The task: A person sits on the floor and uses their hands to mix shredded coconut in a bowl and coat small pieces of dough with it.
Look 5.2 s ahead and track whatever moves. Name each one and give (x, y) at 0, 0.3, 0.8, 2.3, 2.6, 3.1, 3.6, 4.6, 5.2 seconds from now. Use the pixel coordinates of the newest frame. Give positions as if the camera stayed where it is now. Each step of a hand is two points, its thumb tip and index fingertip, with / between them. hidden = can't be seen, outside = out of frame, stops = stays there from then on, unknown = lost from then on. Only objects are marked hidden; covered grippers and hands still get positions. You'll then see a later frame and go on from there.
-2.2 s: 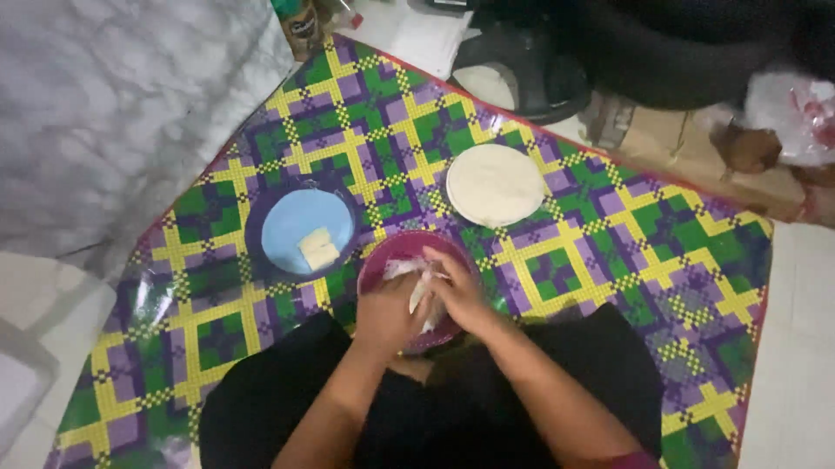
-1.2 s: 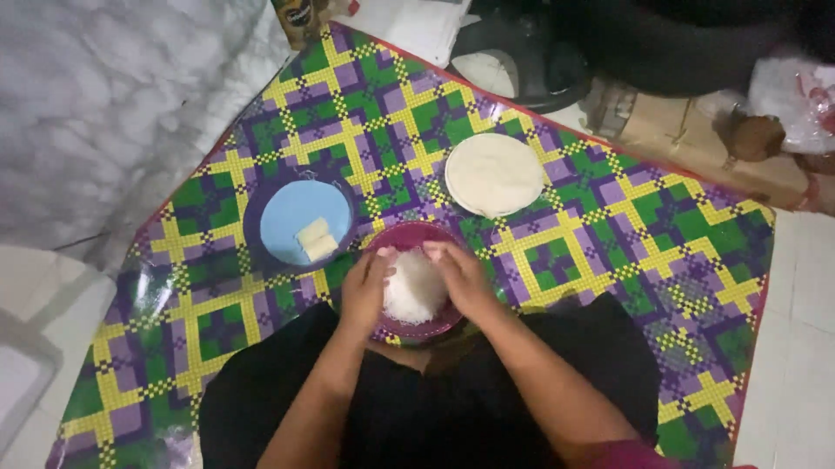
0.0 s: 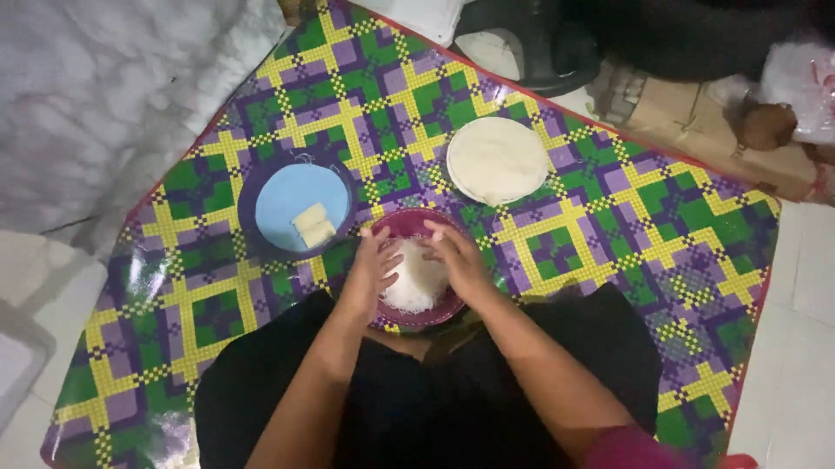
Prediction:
mound of white shreds: (414, 275) (410, 276) (409, 276) (418, 278) (414, 281) (423, 285) (430, 288) (419, 287) (415, 284)
left hand: (360, 228)/(385, 228) (391, 237)/(388, 227) (386, 239)/(382, 225) (396, 241)/(393, 230) (389, 252)/(389, 233) (395, 270)/(409, 255) (404, 273)/(416, 261) (363, 247)/(379, 225) (365, 245)/(382, 228)
right hand: (437, 236)/(426, 220) (438, 269)/(419, 234) (432, 268)/(419, 236) (425, 252)/(419, 227) (423, 248)/(415, 226) (435, 267)/(428, 236) (441, 281)/(428, 248) (437, 246)/(414, 240) (431, 250)/(424, 235)

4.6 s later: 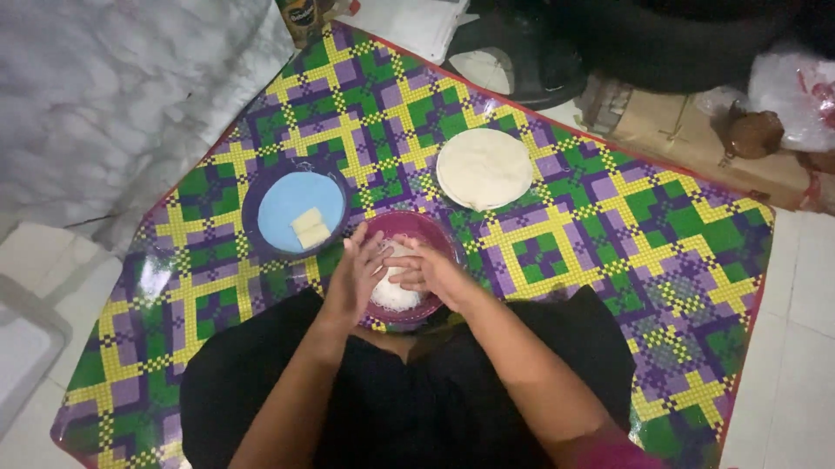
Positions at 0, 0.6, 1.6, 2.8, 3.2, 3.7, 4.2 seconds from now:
left hand: (343, 237)/(363, 221) (345, 236)/(366, 223) (358, 244)/(370, 223) (348, 229)/(369, 227) (338, 230)/(365, 221) (350, 237)/(373, 229) (420, 277)/(427, 254)
right hand: (415, 241)/(397, 236) (412, 245)/(408, 233) (415, 249)/(407, 233) (424, 229)/(424, 221) (427, 245)/(424, 227) (432, 242)/(434, 223) (451, 230)/(434, 221)

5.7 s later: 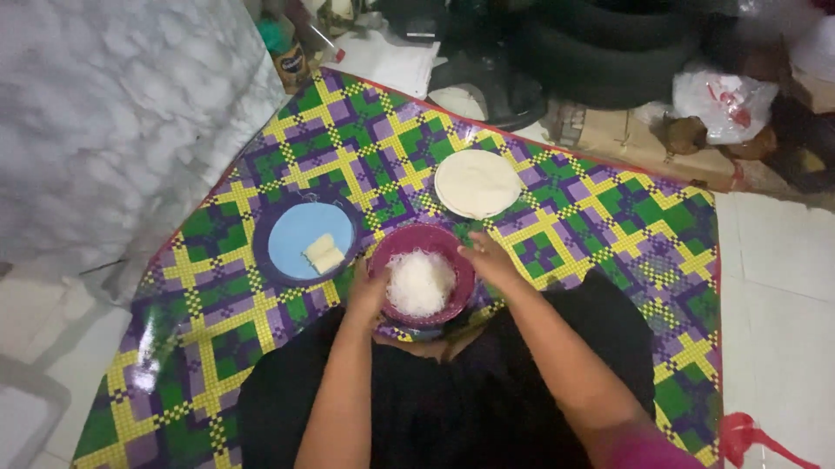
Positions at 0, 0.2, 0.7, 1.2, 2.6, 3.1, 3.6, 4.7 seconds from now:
magenta plastic colander bowl: (420, 275) (422, 275) (405, 221) (397, 203) (397, 216) (395, 209) stops
mound of white shreds: (419, 283) (418, 283) (404, 228) (396, 206) (396, 222) stops
left hand: (397, 265)/(373, 255) (389, 261)/(369, 256) (357, 211)/(348, 210) (349, 186)/(346, 191) (340, 203)/(336, 226) (346, 191)/(346, 218) (373, 201)/(352, 201) (452, 204)/(445, 198)
right hand: (460, 247)/(473, 236) (458, 242)/(471, 234) (447, 191)/(450, 181) (446, 191)/(449, 179) (442, 202)/(444, 194) (440, 197)/(441, 193) (426, 209)/(427, 192) (521, 203)/(517, 201)

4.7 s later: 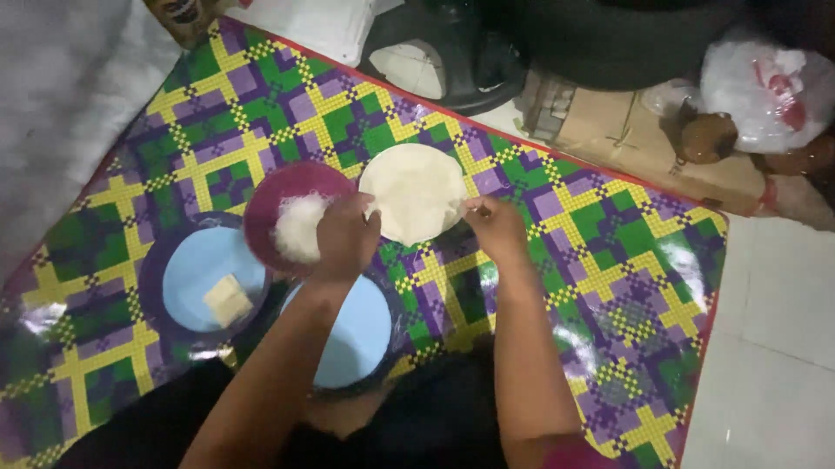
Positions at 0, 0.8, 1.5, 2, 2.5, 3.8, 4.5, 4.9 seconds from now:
thin round dough wrapper: (412, 193) (415, 194) (416, 197) (416, 197) (381, 241) (331, 333) (327, 342) (330, 346)
left hand: (378, 213)/(372, 201) (379, 196)/(365, 190) (378, 200)/(355, 185) (382, 193)/(376, 185) (342, 249)/(334, 226) (285, 356)/(276, 337) (290, 348)/(292, 361) (283, 339)/(278, 346)
right hand: (468, 213)/(466, 207) (455, 216)/(459, 217) (451, 216)/(459, 218) (452, 216)/(454, 215) (428, 228)/(426, 228) (371, 316)/(380, 312) (360, 264)/(349, 255) (402, 231)/(360, 233)

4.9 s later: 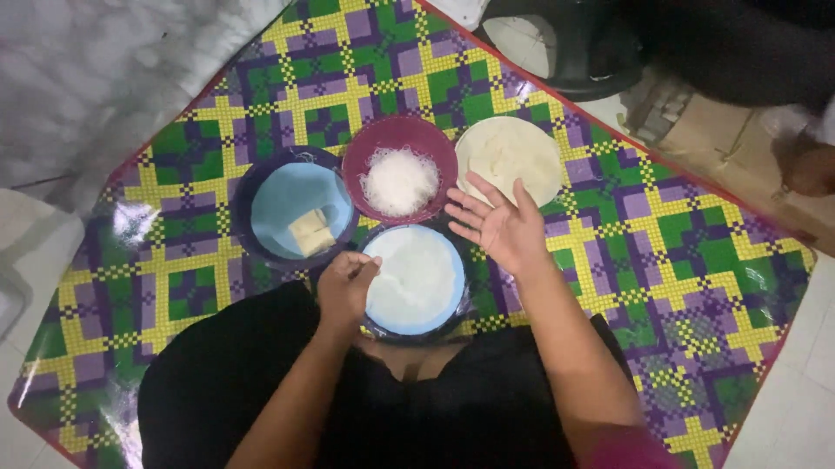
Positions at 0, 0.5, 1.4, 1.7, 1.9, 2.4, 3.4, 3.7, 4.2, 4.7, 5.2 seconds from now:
mound of white shreds: (399, 182) (399, 182) (409, 168) stops
small pinch of white shreds: hidden hidden hidden hidden hidden hidden (411, 169) (409, 158) (421, 261) (426, 276) (423, 279)
left hand: (379, 258)/(371, 264) (356, 167)/(389, 164) (396, 176)/(395, 166) (399, 192)/(402, 172) (402, 205)/(401, 182) (396, 193)/(401, 188) (404, 158)/(404, 153) (397, 148)/(394, 141) (398, 257)/(394, 250) (413, 285)/(415, 275) (416, 286)/(424, 277)
right hand: (521, 176)/(470, 173) (475, 167)/(452, 152) (427, 170)/(429, 156) (428, 190)/(417, 185) (427, 194)/(414, 186) (424, 194)/(421, 195) (414, 188)/(416, 182) (424, 173)/(422, 170) (448, 274)/(443, 266) (436, 290)/(435, 274) (425, 292)/(429, 271)

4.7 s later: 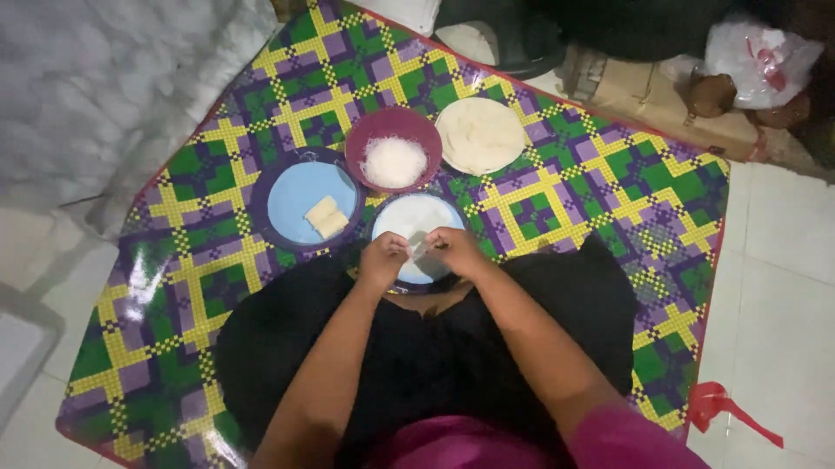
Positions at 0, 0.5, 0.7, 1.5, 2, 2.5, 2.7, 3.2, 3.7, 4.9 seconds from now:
left hand: (408, 255)/(408, 246) (410, 254)/(415, 247) (411, 257)/(415, 251) (402, 256)/(413, 252) (403, 253)/(411, 249) (398, 252)/(407, 246) (398, 252)/(406, 245) (400, 243)/(403, 240) (401, 233)/(400, 235) (395, 232)/(395, 235)
right hand: (428, 255)/(424, 243) (419, 254)/(419, 239) (424, 253)/(421, 238) (430, 247)/(418, 230) (424, 251)/(415, 236) (427, 249)/(419, 231) (429, 246)/(416, 229) (433, 247)/(420, 229) (426, 245)/(418, 235) (420, 253)/(406, 231)

